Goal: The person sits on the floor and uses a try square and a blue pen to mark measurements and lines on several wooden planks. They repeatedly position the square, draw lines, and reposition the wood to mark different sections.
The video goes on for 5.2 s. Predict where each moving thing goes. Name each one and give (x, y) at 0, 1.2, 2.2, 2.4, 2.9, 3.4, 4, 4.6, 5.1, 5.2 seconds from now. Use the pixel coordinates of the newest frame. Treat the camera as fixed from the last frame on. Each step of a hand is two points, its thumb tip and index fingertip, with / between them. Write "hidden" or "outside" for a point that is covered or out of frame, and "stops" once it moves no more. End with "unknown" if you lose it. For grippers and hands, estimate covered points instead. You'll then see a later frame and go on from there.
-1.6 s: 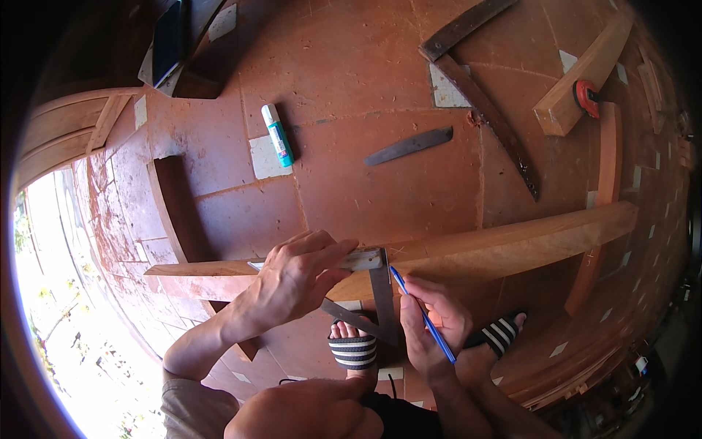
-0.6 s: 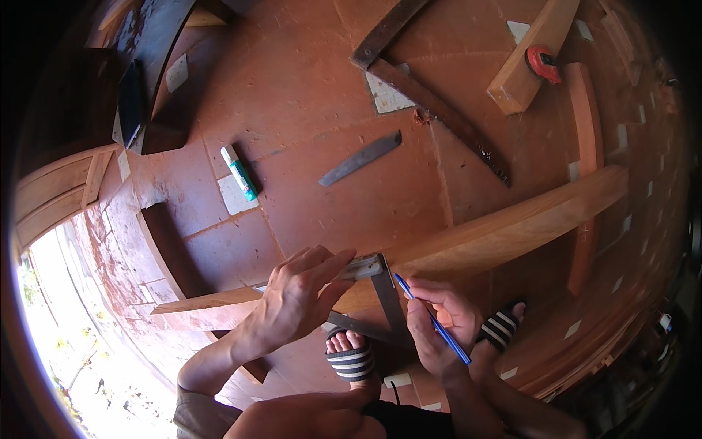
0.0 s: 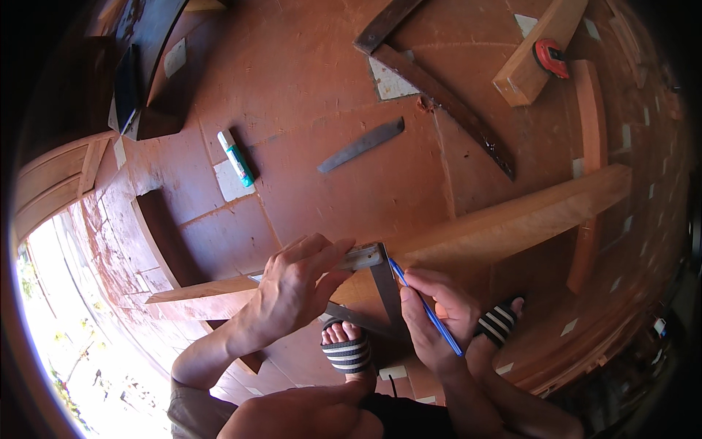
long wooden plank: (411, 259) (226, 305) stops
triangular metal try square: (358, 290) (245, 367) (268, 304) (268, 303) (268, 303) (272, 297) (283, 297) (272, 290) (258, 302) (256, 303)
blue pen: (426, 307) (269, 333) (280, 277) (278, 276) (278, 276) (198, 294) (219, 290) (231, 263) (259, 282) (256, 284)
left hand: (345, 275)/(352, 240) (228, 336)/(240, 309) (260, 313)/(281, 322) (262, 313)/(283, 324) (260, 313)/(282, 325) (255, 303)/(277, 314) (262, 296)/(281, 299) (258, 304)/(278, 315) (254, 313)/(274, 321) (252, 313)/(272, 324)
right hand: (406, 293)/(408, 278) (253, 343)/(244, 322) (275, 287)/(262, 265) (275, 287)/(260, 265) (276, 287)/(260, 265) (190, 309)/(206, 297) (224, 307)/(229, 296) (220, 275)/(227, 258) (257, 290)/(244, 268) (255, 291)/(240, 268)

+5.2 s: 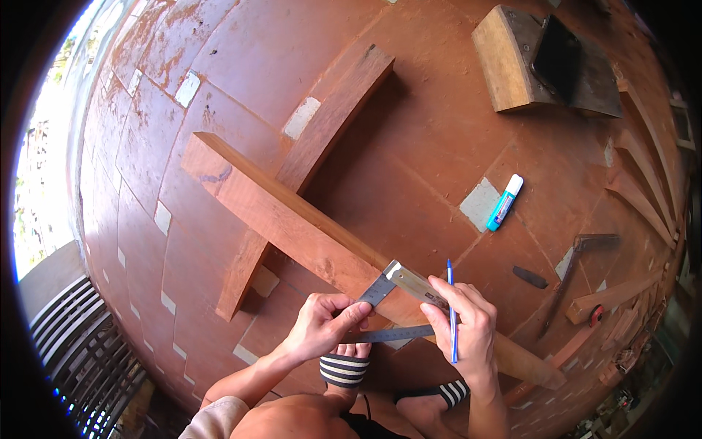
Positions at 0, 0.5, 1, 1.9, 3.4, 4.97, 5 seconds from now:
long wooden plank: (386, 292) (386, 292) (386, 292) (386, 292) (386, 292) (455, 284) (457, 280)
triangular metal try square: (397, 306) (397, 306) (400, 301) (390, 310) outside (467, 416) (470, 414)
blue pen: (452, 311) (452, 311) (447, 296) (375, 269) outside (478, 426) (478, 426)
left hand: (369, 305)/(363, 321) (367, 305)/(364, 320) (369, 299)/(372, 313) (375, 289)/(379, 301) (508, 324)/(496, 294) (432, 334)/(435, 299) (429, 328)/(436, 296)
right hand: (426, 306)/(435, 278) (427, 306)/(433, 278) (400, 289)/(401, 274) (356, 280)/(368, 274) outside (486, 417)/(474, 414) (487, 416)/(475, 413)

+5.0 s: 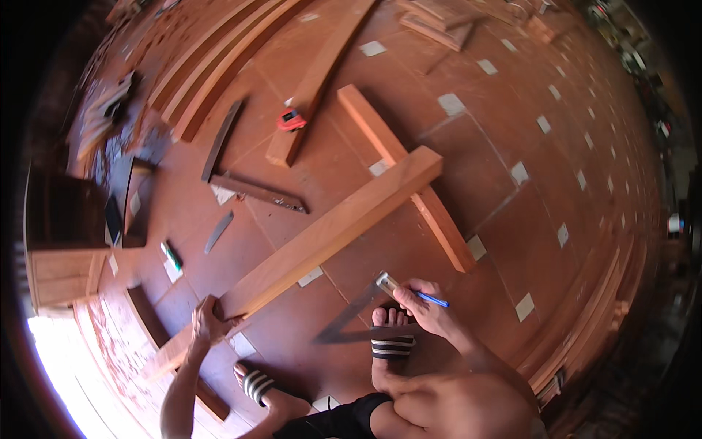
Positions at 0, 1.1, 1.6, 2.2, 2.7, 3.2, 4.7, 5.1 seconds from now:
long wooden plank: (294, 260) (293, 252) (299, 250) (238, 297) (235, 301) (208, 295) (229, 306) (227, 328)
triangular metal try square: (369, 314) (465, 209) (473, 208) (495, 194) hidden hidden hidden hidden
blue pen: (430, 297) (496, 257) (509, 258) hidden hidden hidden hidden hidden
left hand: (245, 320)/(218, 308) (384, 229)/(378, 187) (405, 231)/(397, 191) (424, 205)/(410, 175) (365, 235)/(334, 203) (322, 220)/(305, 207) (325, 254)/(317, 228) (325, 257)/(326, 228)
right hand: (396, 288)/(398, 298) (492, 229)/(478, 227) (502, 225)/(490, 224) (516, 208)/(507, 206) unknown

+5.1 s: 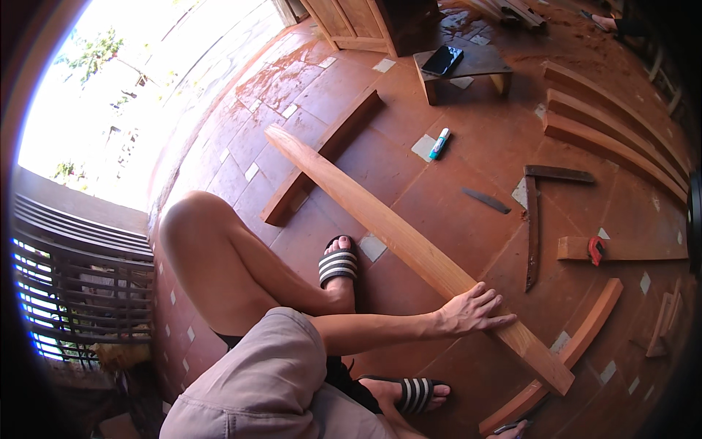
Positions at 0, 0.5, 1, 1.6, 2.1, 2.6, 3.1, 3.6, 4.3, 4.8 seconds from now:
long wooden plank: (397, 235) (394, 238) (430, 274) (433, 278) (388, 235) (367, 236) (373, 233) (375, 236) (379, 247) (372, 238)
blue pen: hidden hidden outside (515, 391) (526, 371) (515, 381) (524, 369) (522, 372) stops
left hand: (488, 318)/(516, 315) (481, 321)/(513, 322) (471, 320)/(502, 320) (470, 319)/(499, 318) (480, 318)/(498, 302) (470, 336)/(478, 330) (473, 330)/(483, 321) (471, 330)/(483, 320) (365, 175)/(363, 159) (266, 162)/(281, 145)

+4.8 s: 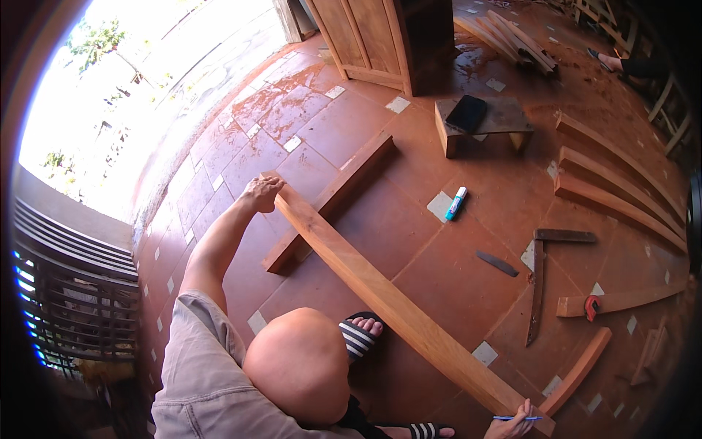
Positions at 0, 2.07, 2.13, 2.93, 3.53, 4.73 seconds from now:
long wooden plank: (384, 299) (365, 294) (366, 294) (414, 344) (413, 346) (379, 300)
blue pen: (517, 418) (498, 423) (498, 423) (498, 426) (495, 426) (514, 420)
left hand: (267, 202)/(283, 183) (266, 221)/(268, 190) (266, 220)/(268, 189) (315, 267)/(321, 233) (299, 258)/(302, 229) (371, 320)/(391, 296)
right hand: (520, 406)/(531, 399) (514, 402)/(526, 403) (514, 403)/(525, 404) (498, 411)/(506, 415) (497, 414)/(506, 412) (512, 408)/(529, 403)

